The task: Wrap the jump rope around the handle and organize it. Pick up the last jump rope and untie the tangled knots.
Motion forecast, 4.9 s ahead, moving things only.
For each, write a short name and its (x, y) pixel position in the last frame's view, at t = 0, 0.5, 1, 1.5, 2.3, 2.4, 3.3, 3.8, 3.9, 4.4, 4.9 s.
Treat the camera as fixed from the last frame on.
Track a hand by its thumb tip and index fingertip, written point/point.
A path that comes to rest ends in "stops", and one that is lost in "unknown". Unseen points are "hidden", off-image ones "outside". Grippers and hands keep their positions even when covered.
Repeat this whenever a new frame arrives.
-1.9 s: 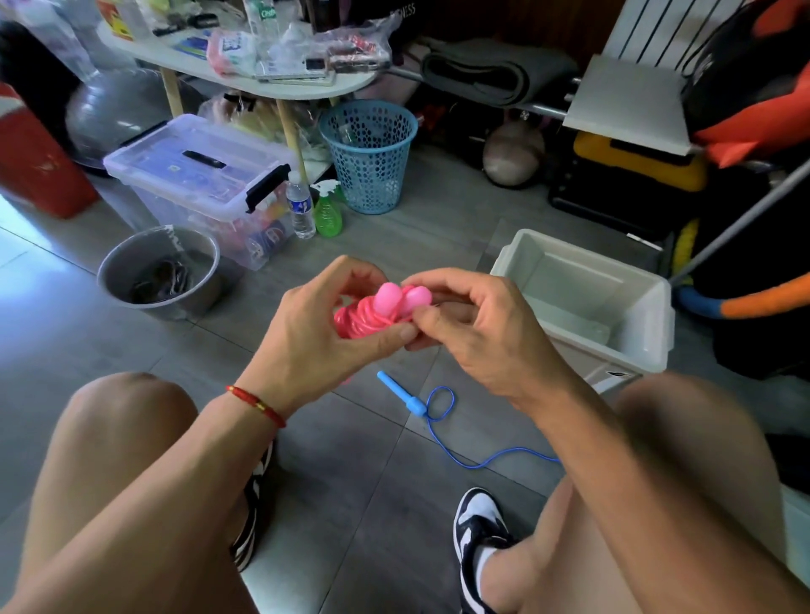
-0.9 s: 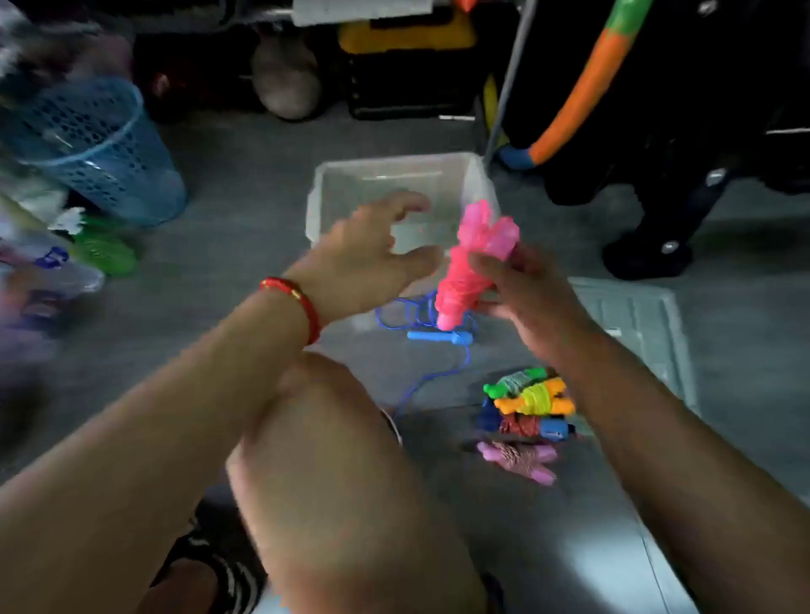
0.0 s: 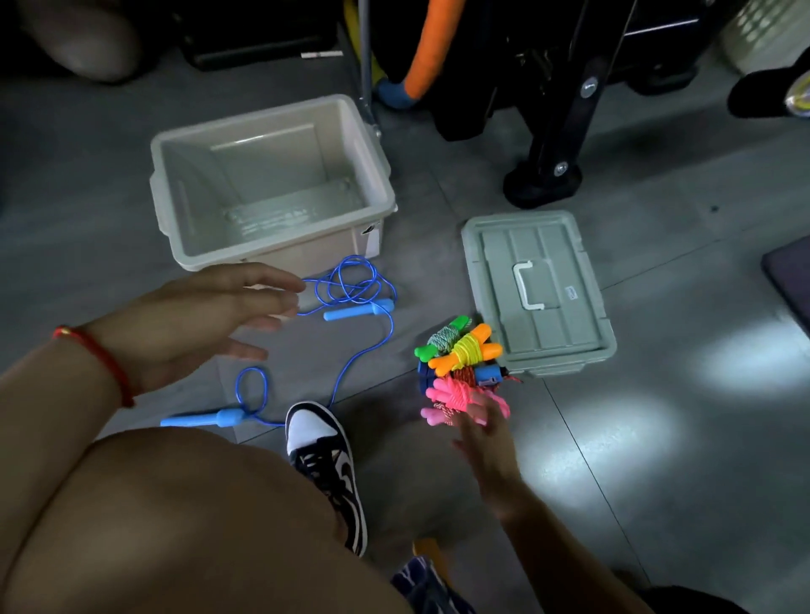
blue jump rope: (351, 311) (351, 311) (344, 312) (124, 356) outside outside (30, 375) (31, 452) (46, 441) (33, 490) (87, 479)
left hand: (310, 320)/(313, 295) (172, 396)/(170, 382) (170, 464)/(166, 414) outside outside outside outside outside outside outside outside
right hand: (453, 411)/(454, 394) (293, 396)/(282, 382) (221, 427)/(233, 415) (272, 361)/(290, 369) (41, 384)/(106, 374) (185, 332)/(216, 341) (196, 307)/(229, 305) outside (79, 393)/(115, 375) outside (136, 344)/(169, 367)

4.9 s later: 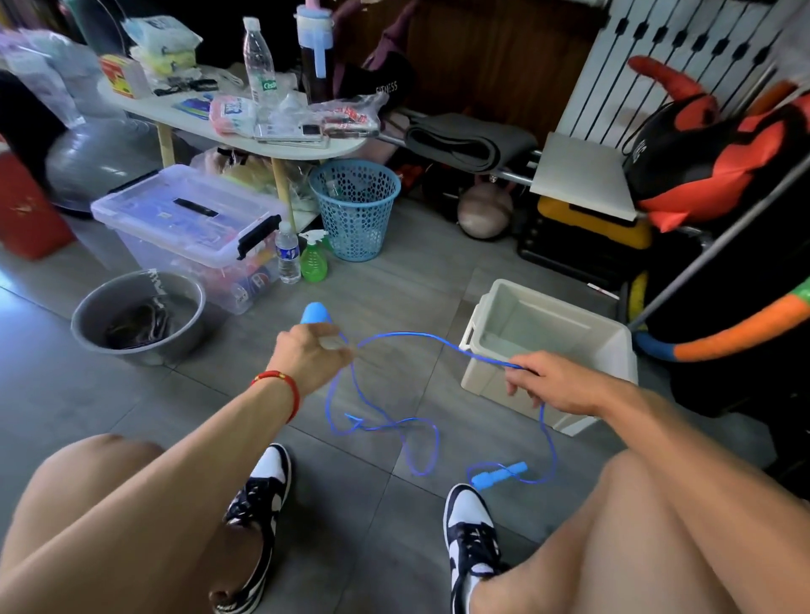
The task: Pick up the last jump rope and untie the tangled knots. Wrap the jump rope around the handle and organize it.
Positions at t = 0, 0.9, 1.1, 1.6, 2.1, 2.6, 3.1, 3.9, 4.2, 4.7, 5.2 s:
blue jump rope: (386, 411) (385, 392) (435, 425) (431, 376) (426, 400) (429, 380) (439, 407) (425, 353) (412, 326) (363, 315) (339, 324)
left hand: (353, 346)/(348, 330) (328, 341)/(320, 310) (403, 395)/(403, 354) (439, 397)/(413, 410) (435, 427)/(427, 402) (441, 428)/(428, 376) (434, 438)/(430, 430) (418, 388)/(425, 398) (407, 349)/(428, 357) (366, 337)/(373, 337) (336, 341)/(347, 337)
right hand: (509, 374)/(514, 395) (521, 347)/(514, 366) (495, 308)/(480, 329) (548, 292)/(537, 303) (425, 366)/(419, 373) (427, 342)/(424, 349) (437, 350)/(443, 359) (477, 306)/(462, 327) (420, 357)/(424, 380) (432, 381)/(438, 400) (454, 380)/(467, 378)

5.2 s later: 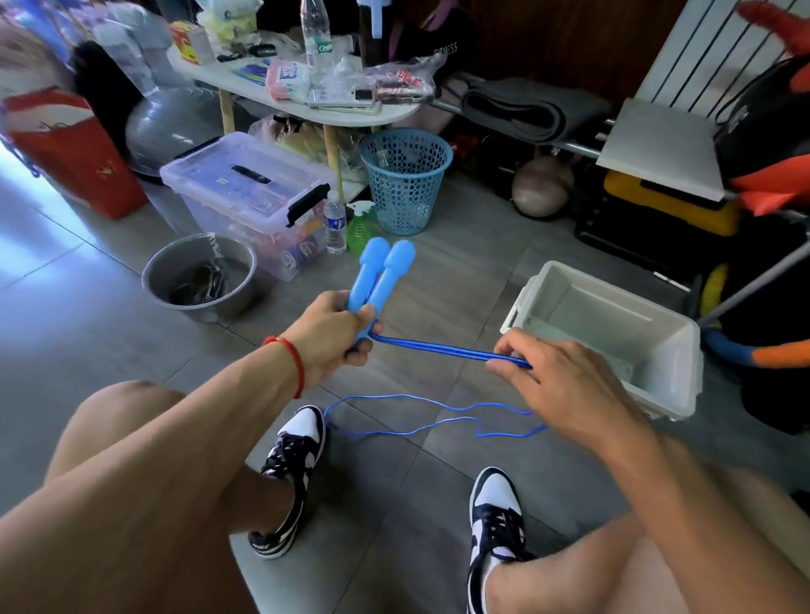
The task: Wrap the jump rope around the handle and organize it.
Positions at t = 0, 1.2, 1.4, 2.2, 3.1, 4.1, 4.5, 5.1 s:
blue jump rope: (375, 294) (385, 338) (374, 330) (435, 436) (438, 356) (479, 330) (460, 353) (416, 321)
left hand: (371, 311)/(382, 307) (362, 358)/(370, 352) (348, 346)/(351, 312) (392, 430)/(400, 418) (405, 387)/(431, 341) (415, 358)/(437, 322) (450, 358)/(467, 370) (414, 330)/(408, 341)
right hand: (489, 360)/(504, 360) (411, 405)/(397, 436) (411, 439)/(400, 479) (453, 410)/(462, 388) (462, 403)/(467, 446) (457, 324)/(440, 357) (452, 369)/(444, 386) (482, 418)/(471, 400)

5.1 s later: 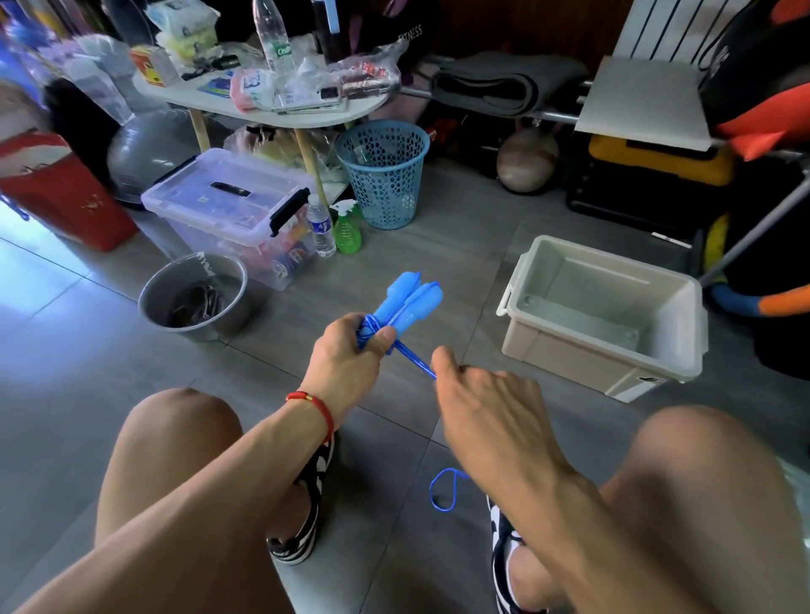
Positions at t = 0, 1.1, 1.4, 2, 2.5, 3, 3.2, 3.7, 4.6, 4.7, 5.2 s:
blue jump rope: (392, 317) (452, 405) (407, 348) (460, 343) (429, 381) (387, 340) (406, 364) (459, 442) (398, 348) (400, 355) (455, 436)
left hand: (393, 325)/(390, 337) (451, 440)/(438, 344) (415, 379)/(406, 348) (405, 381)/(430, 333) (434, 397)/(443, 392) (398, 357)/(383, 337) (410, 382)/(395, 345) (468, 450)/(447, 418) (411, 371)/(403, 348) (414, 376)/(401, 346) (445, 440)/(449, 396)
right hand: (468, 405)/(453, 388) (466, 401)/(461, 393) (426, 393)/(416, 411) (447, 335)/(446, 394) (428, 386)/(433, 410) (439, 388)/(438, 403) (440, 396)/(465, 412) (446, 413)/(460, 402) (434, 404)/(431, 433) (437, 404)/(436, 440) (455, 413)/(464, 406)

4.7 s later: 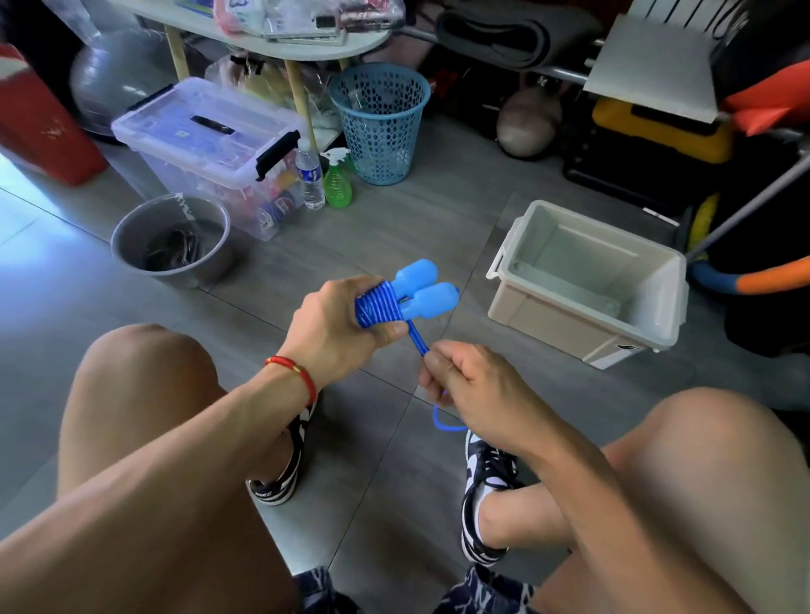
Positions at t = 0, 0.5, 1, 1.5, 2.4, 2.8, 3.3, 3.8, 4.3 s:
blue jump rope: (395, 301) (445, 384) (453, 421) (436, 342) (467, 314) (430, 348) (420, 305) (429, 313) (438, 310)
left hand: (407, 323)/(395, 294) (434, 388)/(441, 346) (458, 429)/(461, 386) (447, 371)/(442, 343) (447, 337)/(458, 289) (435, 343)/(462, 350) (422, 321)/(415, 301) (421, 342)/(419, 284) (429, 311)/(433, 283)
right hand: (430, 351)/(427, 386) (447, 361)/(456, 354) (465, 401)/(472, 394) (470, 361)/(464, 361) (475, 305)/(457, 363) (449, 336)/(436, 363) (438, 316)/(420, 350) (448, 346)/(447, 374) (439, 306)/(450, 354)

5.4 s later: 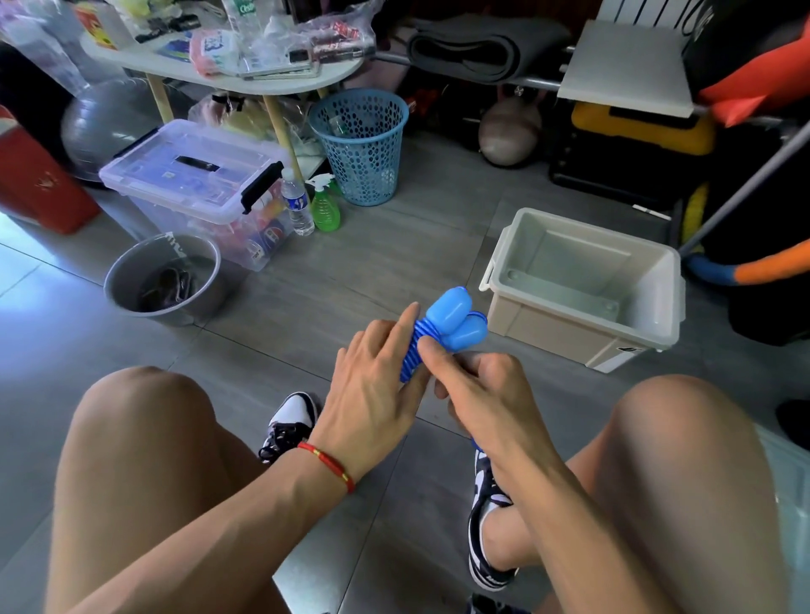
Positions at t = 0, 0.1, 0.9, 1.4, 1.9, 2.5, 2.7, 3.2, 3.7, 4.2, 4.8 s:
blue jump rope: (434, 334) (442, 338) (420, 323) (441, 355) (435, 381) (414, 336) (408, 331) (421, 343) (420, 349) (411, 341) (398, 349)
left hand: (426, 369)/(413, 305) (444, 384)/(434, 310) (416, 339)/(404, 310) (452, 379)/(431, 347) (437, 397)/(441, 351) (425, 321)/(427, 288) (411, 313)/(412, 279) (423, 328)/(429, 296) (424, 336)/(431, 294) (419, 339)/(427, 296) (402, 334)/(413, 288)
right hand: (426, 338)/(450, 395) (433, 334)/(463, 393) (431, 350)/(434, 381) (451, 357)/(450, 361) (427, 376)/(453, 379) (427, 316)/(449, 348) (432, 329)/(432, 336) (442, 342)/(451, 331) (437, 347)/(449, 338) (426, 348)/(442, 346) (419, 352)/(424, 340)

